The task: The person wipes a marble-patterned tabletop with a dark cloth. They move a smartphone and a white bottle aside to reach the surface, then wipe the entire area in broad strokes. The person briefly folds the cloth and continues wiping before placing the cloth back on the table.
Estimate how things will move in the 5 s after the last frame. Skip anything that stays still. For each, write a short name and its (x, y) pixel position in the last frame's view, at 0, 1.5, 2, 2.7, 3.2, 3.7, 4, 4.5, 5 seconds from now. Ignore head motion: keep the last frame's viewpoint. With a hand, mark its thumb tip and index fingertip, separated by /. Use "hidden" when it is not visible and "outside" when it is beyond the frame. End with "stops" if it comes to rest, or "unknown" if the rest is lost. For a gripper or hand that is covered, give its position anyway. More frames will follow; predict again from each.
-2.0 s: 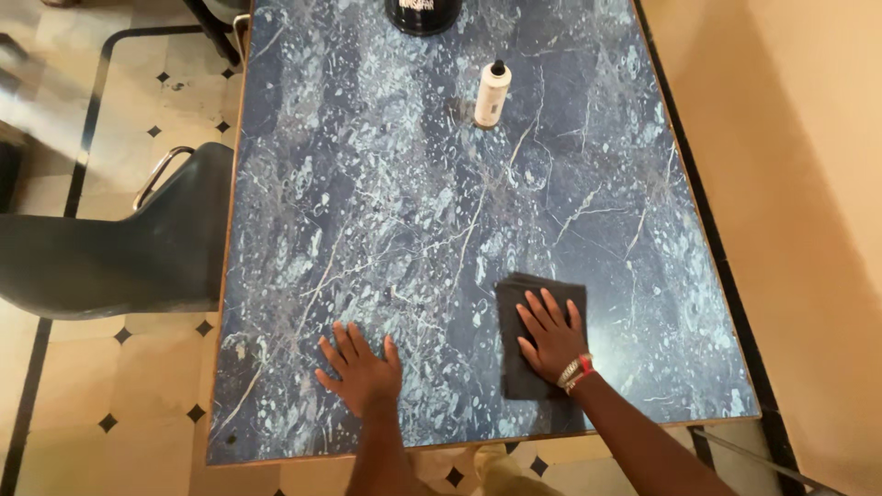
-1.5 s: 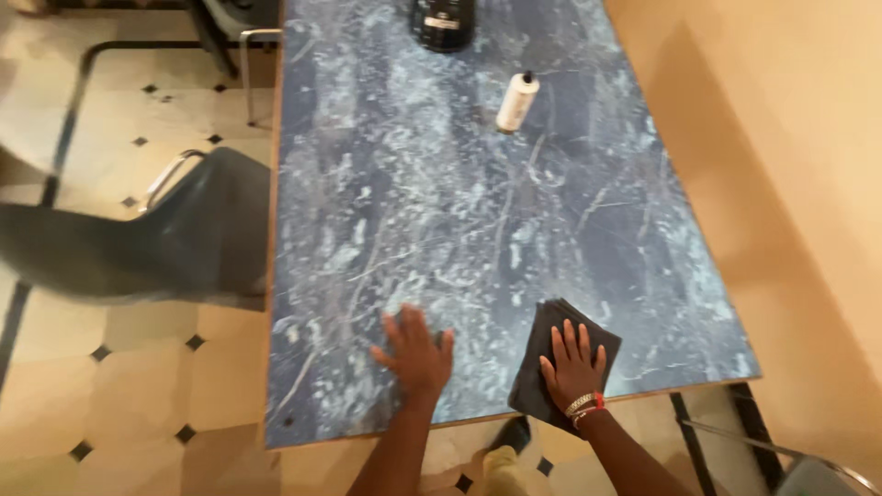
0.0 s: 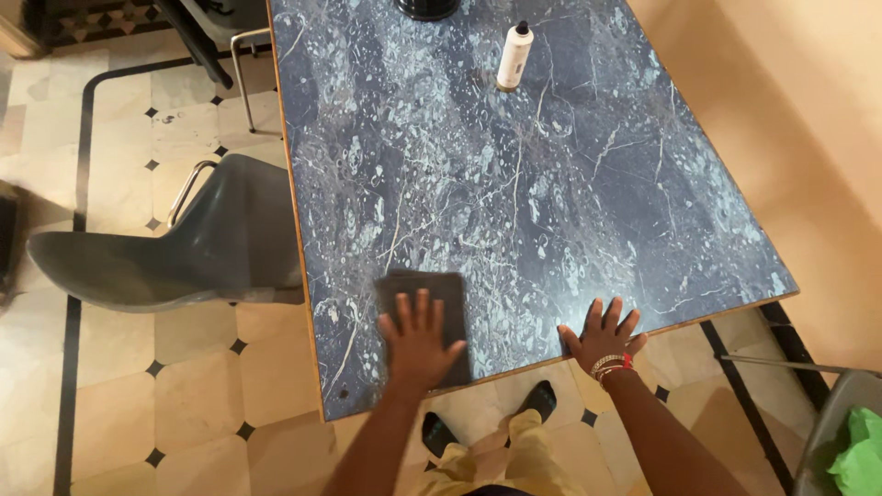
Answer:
dark folded cloth: (425, 328) (477, 266) (352, 315) (581, 205) (850, 121) (829, 168) (735, 211) (409, 394) (254, 357)
left hand: (461, 343)/(437, 299) (490, 341)/(482, 300) (368, 331)/(340, 301) (511, 282)/(490, 245) (644, 296)/(638, 253) (629, 344)/(628, 307) (575, 349)/(567, 306) (425, 393)/(415, 346) (371, 380)/(356, 338)
right hand: (561, 331)/(597, 301) (552, 349)/(600, 299) (547, 349)/(594, 299) (545, 337)/(591, 287) (658, 285)/(672, 268) (626, 294)/(625, 265) (562, 308)/(569, 271) (442, 381)/(443, 324) (376, 368)/(385, 307)

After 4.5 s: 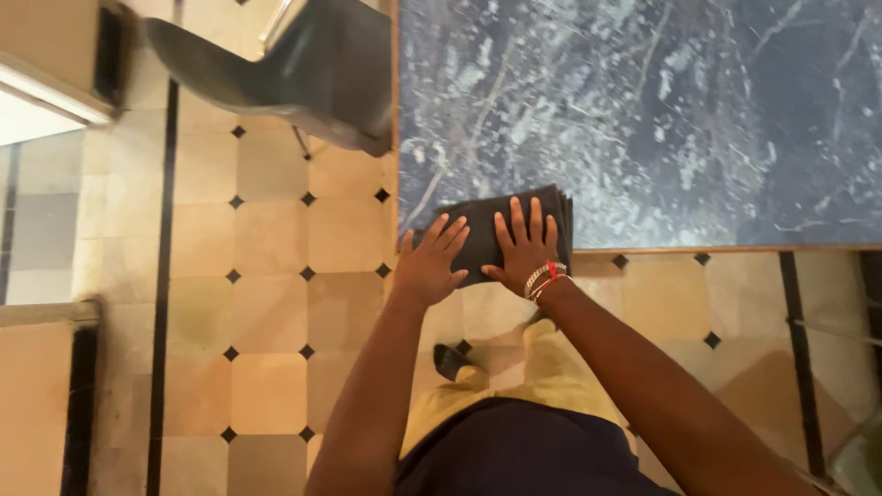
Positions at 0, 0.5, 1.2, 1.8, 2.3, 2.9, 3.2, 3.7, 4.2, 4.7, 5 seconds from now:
dark folded cloth: (499, 237) (330, 155) outside outside outside outside outside outside outside outside outside
gray plastic chair with metal legs: (296, 76) (296, 76) (296, 76) (297, 48) (263, 93) (175, 61) outside stops
left hand: (464, 274)/(464, 226) (414, 248)/(406, 204) (207, 97)/(184, 111) (246, 103)/(245, 100) (151, 110)/(160, 104) (142, 56)/(112, 36) (341, 107)/(358, 71) (361, 141)/(410, 123) (352, 149)/(396, 131) (344, 154)/(392, 140) (330, 174)/(382, 159)
right hand: (483, 267)/(498, 212) (420, 239)/(441, 180) (425, 108)/(475, 80) (355, 129)/(368, 127) (373, 157)/(381, 158) (449, 145)/(476, 116) (405, 137)/(447, 131) (360, 154)/(412, 156) (346, 159)/(401, 162) (337, 157)/(391, 160) (323, 169)/(378, 171)

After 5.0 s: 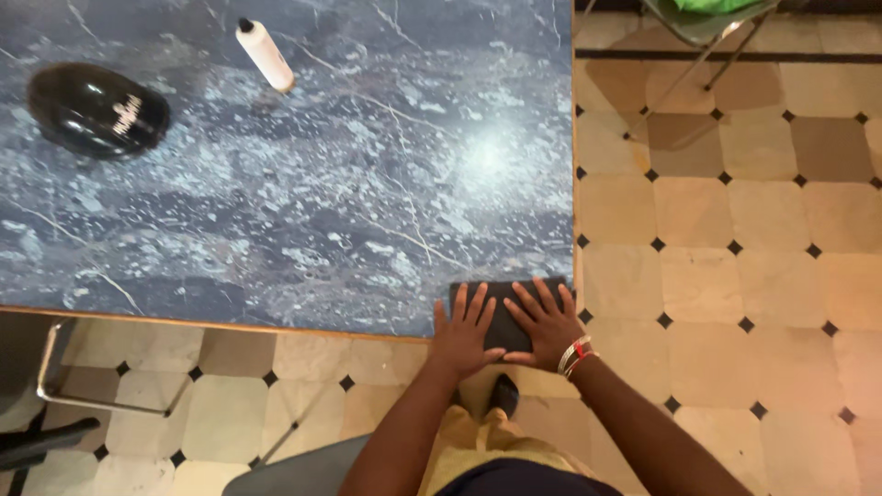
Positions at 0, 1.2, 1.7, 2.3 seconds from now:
dark folded cloth: (510, 317) (449, 292) (311, 248) (221, 213)
left hand: (502, 353)/(491, 298) (458, 341)/(432, 275) (407, 324)/(409, 247) (391, 281)/(400, 206)
right hand: (503, 357)/(508, 299) (465, 333)/(442, 276) (417, 320)/(422, 254) (402, 276)/(416, 213)

